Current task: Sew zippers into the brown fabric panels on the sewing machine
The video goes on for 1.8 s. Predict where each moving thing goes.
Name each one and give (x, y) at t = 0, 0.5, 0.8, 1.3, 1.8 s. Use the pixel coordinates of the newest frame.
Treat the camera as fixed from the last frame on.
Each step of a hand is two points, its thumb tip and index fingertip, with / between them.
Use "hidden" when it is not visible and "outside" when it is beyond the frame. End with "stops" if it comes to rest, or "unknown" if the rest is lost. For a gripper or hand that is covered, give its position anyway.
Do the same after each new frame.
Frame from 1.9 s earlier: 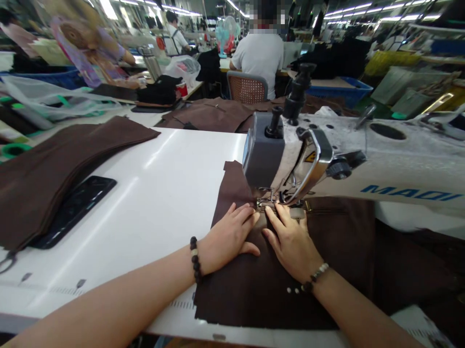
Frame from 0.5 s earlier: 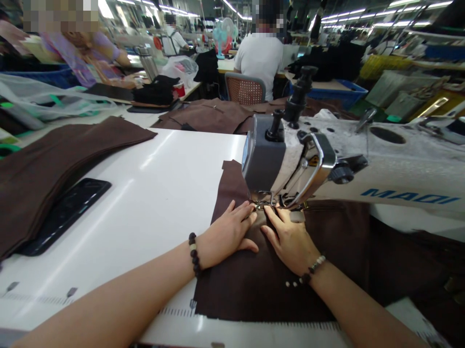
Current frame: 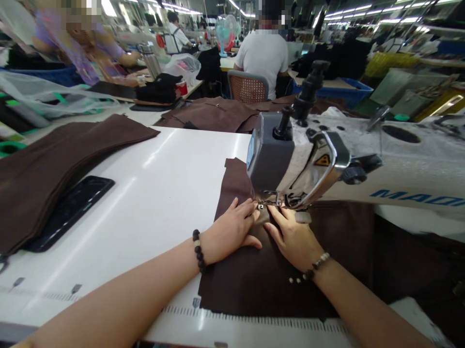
brown fabric panel with zipper: (282, 255) (282, 255) (273, 251) (267, 253) (261, 254)
left hand: (263, 248)/(260, 214) (263, 248)/(260, 214) (245, 249)/(242, 215) (239, 240)/(234, 210) (239, 236)/(234, 209)
right hand: (267, 222)/(267, 207) (268, 223)/(266, 207) (305, 222)/(307, 206) (313, 222)/(314, 210) (315, 217)/(318, 205)

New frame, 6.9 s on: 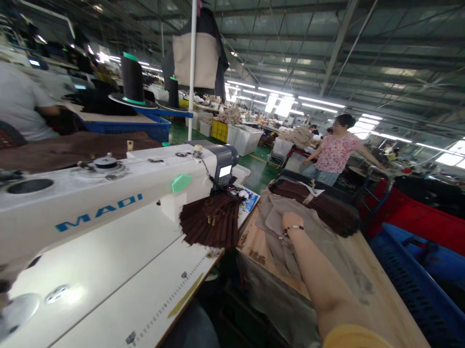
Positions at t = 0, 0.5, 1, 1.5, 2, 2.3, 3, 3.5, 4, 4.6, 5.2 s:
beige pocket lining piece: hidden (189, 240) (85, 344) (92, 333) (94, 335) (99, 343) outside outside outside outside outside

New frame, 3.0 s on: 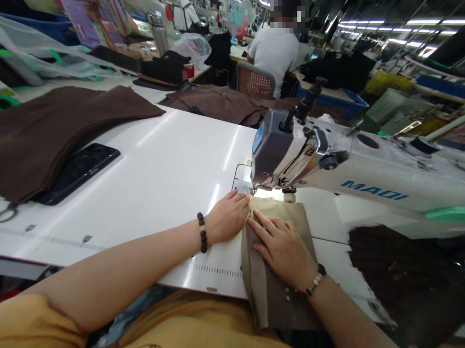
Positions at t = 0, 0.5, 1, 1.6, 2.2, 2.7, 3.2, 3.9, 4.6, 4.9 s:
beige pocket lining piece: (282, 259) (279, 247) (278, 248) (278, 248) (277, 250) (276, 247) (274, 246) (277, 248) stops
brown zipper: hidden hidden hidden hidden hidden hidden hidden (409, 267) (248, 239) (250, 237)
left hand: (250, 214)/(249, 211) (252, 215)/(250, 209) (242, 305)/(252, 294) (246, 311)/(254, 300) (250, 265)/(255, 251) (249, 277)/(257, 250) (247, 276)/(254, 250) (249, 275)/(258, 253) (239, 272)/(239, 276) (238, 271)/(244, 271)
right hand: (255, 244)/(248, 220) (254, 229)/(250, 209) (255, 230)/(247, 212) (254, 249)/(247, 225) outside/(238, 334) (380, 266)/(366, 262) (380, 272)/(370, 270) (381, 256)/(360, 238) (261, 235)/(245, 226) (255, 225)/(255, 231)

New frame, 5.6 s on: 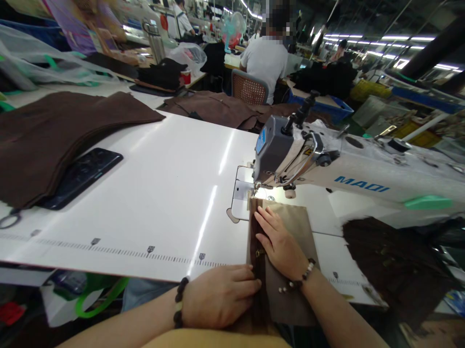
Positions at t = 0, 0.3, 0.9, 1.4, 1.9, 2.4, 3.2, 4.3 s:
beige pocket lining piece: (285, 259) (286, 260) (282, 261) (283, 250) (285, 246) (284, 246) (284, 248) (285, 242)
brown zipper: (258, 256) (259, 255) (255, 257) (257, 247) (259, 243) stops
left hand: (257, 306)/(249, 307) (257, 298)/(258, 300) (253, 218)/(257, 212) (254, 215)/(258, 204) (252, 217)/(255, 206) (263, 292)/(263, 287) (262, 299)/(264, 292) (263, 302)/(258, 297)
right hand: (261, 234)/(254, 214) (260, 232)/(255, 212) (259, 232)/(254, 212) (260, 222)/(255, 204) stops

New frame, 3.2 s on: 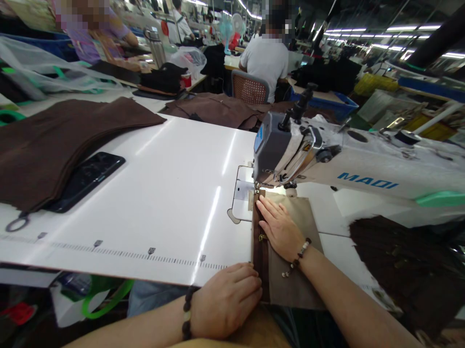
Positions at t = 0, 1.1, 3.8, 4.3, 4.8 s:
brown fabric panel with slit: (64, 138) (64, 138) hidden (174, 210) (181, 211)

